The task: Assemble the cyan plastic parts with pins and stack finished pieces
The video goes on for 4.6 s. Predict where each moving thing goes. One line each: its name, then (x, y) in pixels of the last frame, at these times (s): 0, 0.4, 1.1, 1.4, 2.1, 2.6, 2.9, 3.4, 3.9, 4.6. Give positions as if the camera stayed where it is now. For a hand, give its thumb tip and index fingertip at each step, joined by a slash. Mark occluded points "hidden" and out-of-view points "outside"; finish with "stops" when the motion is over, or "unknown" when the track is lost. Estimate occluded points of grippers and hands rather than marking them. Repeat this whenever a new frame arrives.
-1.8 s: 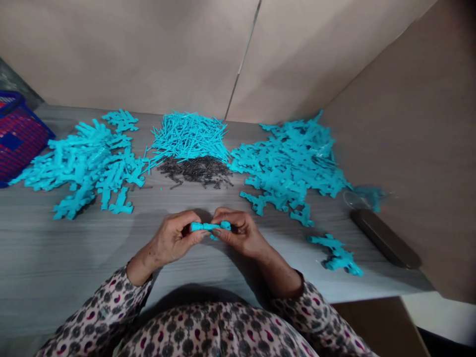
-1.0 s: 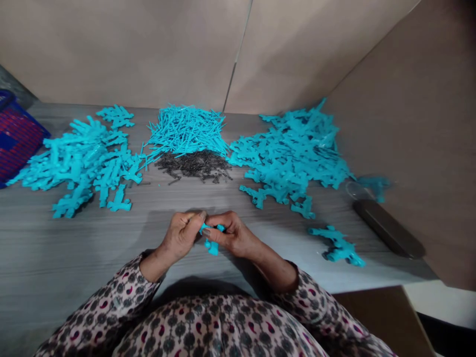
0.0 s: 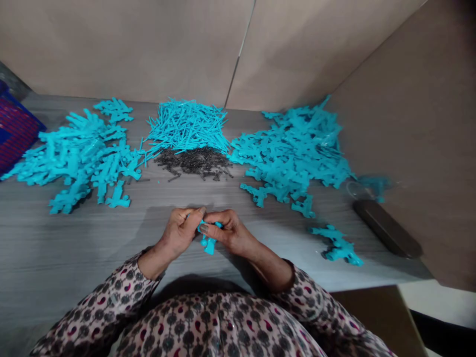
cyan plastic toy gun assembly: (209, 235) (210, 219) (202, 212) (204, 213) (206, 215) (210, 215) (202, 223) (200, 229) (200, 229) (205, 222)
left hand: (205, 208)/(192, 228) (202, 222)/(202, 217) (199, 216)/(198, 210) (203, 217)/(199, 210) (200, 210)/(199, 206) (206, 218)/(207, 210) (209, 225)/(214, 217) (212, 229)/(212, 229) (214, 229)/(212, 228) (213, 227)/(209, 217)
right hand: (199, 231)/(205, 240) (207, 223)/(208, 229) (206, 226)/(207, 218) (211, 221)/(211, 225) (215, 220)/(207, 205) (212, 219)/(207, 222) (208, 228)/(206, 229) (206, 236)/(201, 235) (207, 234)/(206, 237) (209, 229)/(205, 232)

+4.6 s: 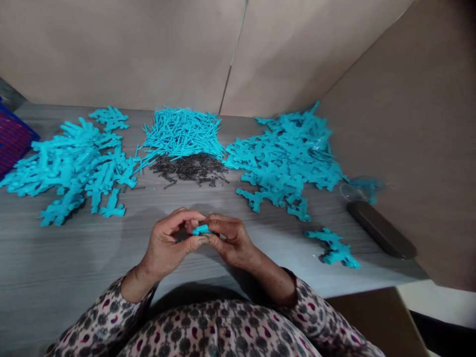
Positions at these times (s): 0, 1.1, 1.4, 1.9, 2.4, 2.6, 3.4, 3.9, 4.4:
cyan plastic toy gun assembly: (200, 230) (199, 251) (205, 221) (203, 228) (204, 230) (204, 232) (209, 230) (210, 229) (205, 227)
left hand: (208, 235)/(204, 224) (200, 237)/(195, 250) (205, 232)/(205, 232) (199, 231)/(202, 231) (200, 233)/(201, 234) (200, 235)/(200, 238) (197, 235)/(205, 231) (199, 235)/(207, 233) (198, 229)/(205, 227)
right hand: (203, 237)/(200, 240) (203, 235)/(209, 249) (210, 221)/(204, 218) (206, 232)/(204, 230) (208, 233)/(206, 233) (209, 234)/(205, 234) (206, 238)/(205, 230) (209, 227)/(206, 231) (209, 230)/(205, 224)

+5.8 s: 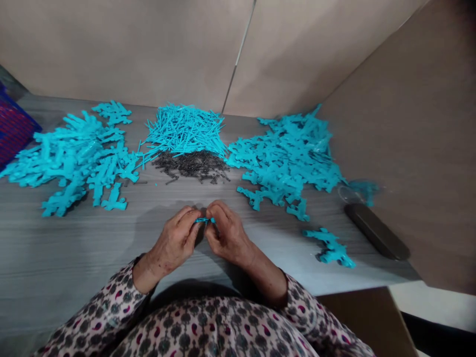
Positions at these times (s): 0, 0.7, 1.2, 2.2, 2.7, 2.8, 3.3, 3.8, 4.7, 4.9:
left hand: (199, 222)/(206, 220) (201, 222)/(205, 224) (201, 224)/(207, 225) (202, 222)/(206, 221) (203, 225)/(193, 235) (204, 224)/(192, 238) (206, 219)/(193, 241) (202, 213)/(194, 237) (201, 214)/(203, 243) (198, 211)/(200, 240)
right hand: (213, 225)/(207, 226) (212, 225)/(204, 225) (211, 225)/(203, 225) (205, 224)/(205, 224) (206, 223)/(212, 235) (205, 225)/(209, 234) (204, 226)/(205, 233) stops

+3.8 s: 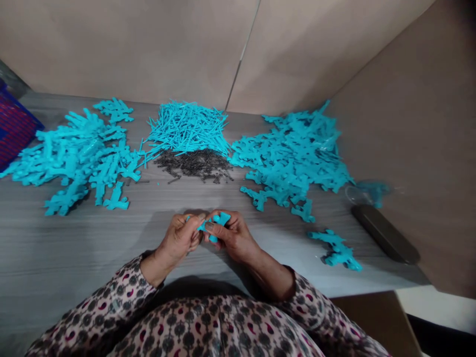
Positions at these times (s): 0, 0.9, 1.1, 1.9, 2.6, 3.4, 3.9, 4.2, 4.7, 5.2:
left hand: (205, 214)/(196, 238) (204, 216)/(205, 245) (201, 213)/(203, 241) (205, 234)/(205, 237) (205, 223)/(204, 231) (207, 225)/(208, 232) (208, 222)/(205, 230) (207, 222)/(203, 230) (207, 224)/(204, 233) (205, 221)/(205, 219)
right hand: (205, 224)/(208, 232) (207, 227)/(207, 234) (206, 225)/(208, 234) (215, 232)/(208, 231) (210, 226)/(210, 225) (210, 224)/(212, 229) (209, 222)/(211, 220) (210, 224)/(209, 222) (209, 226)/(208, 226) (212, 220)/(210, 218)

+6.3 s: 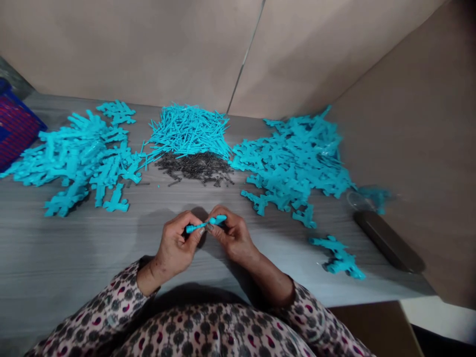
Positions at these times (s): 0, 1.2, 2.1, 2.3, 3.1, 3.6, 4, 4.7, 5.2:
cyan plastic toy gun assembly: (206, 224) (210, 227) (209, 226) (209, 228) (212, 224) (215, 230) (216, 231) (215, 237) (214, 231)
left hand: (205, 227)/(201, 233) (209, 228)/(202, 233) (204, 229)/(208, 229) (206, 230)/(209, 233) (198, 225)/(197, 214) (203, 230)/(204, 221) (205, 229)/(203, 227) (208, 229)/(194, 248) (200, 220)/(194, 247)
right hand: (205, 222)/(211, 229) (210, 235)/(215, 248) (209, 233)/(212, 244) (208, 235)/(216, 248) (215, 229)/(206, 223) (211, 233)/(202, 228) (211, 235)/(204, 233) (208, 240)/(209, 249) (203, 236)/(193, 243)

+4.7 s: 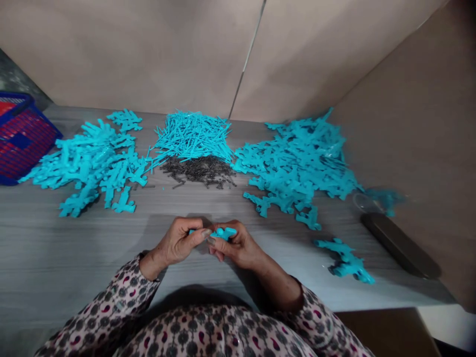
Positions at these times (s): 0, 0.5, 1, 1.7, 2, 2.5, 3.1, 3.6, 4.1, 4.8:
cyan plastic toy gun assembly: (216, 234) (215, 229) (223, 226) (393, 270) (384, 263) stops
cyan plastic toy gun half: (309, 219) (309, 219) (309, 219) (309, 219) (309, 219) (306, 215) (260, 217) (205, 217) stops
thin cyan plastic pin: hidden hidden hidden hidden hidden hidden hidden hidden (200, 140) (216, 198)
small dark metal spring: (178, 185) (178, 185) (178, 185) (178, 185) (178, 185) (178, 185) (180, 183) (198, 190) (192, 186) (197, 193)
left hand: (210, 228)/(197, 247) (202, 220)/(197, 247) (206, 216)/(200, 231) (211, 225)/(205, 228) (211, 225)/(206, 228) (183, 199)/(183, 200) (177, 186)/(179, 189) (195, 196)/(198, 199) (190, 189)/(194, 190) (193, 192)/(196, 194)
right hand: (210, 239)/(212, 248) (205, 235)/(197, 242) (203, 229)/(210, 241) (395, 275)/(362, 240) (363, 246)/(344, 228) (312, 215)/(309, 209) (273, 215)/(265, 211) (206, 167)/(202, 172) (202, 138)/(202, 141) (223, 201)/(215, 199)

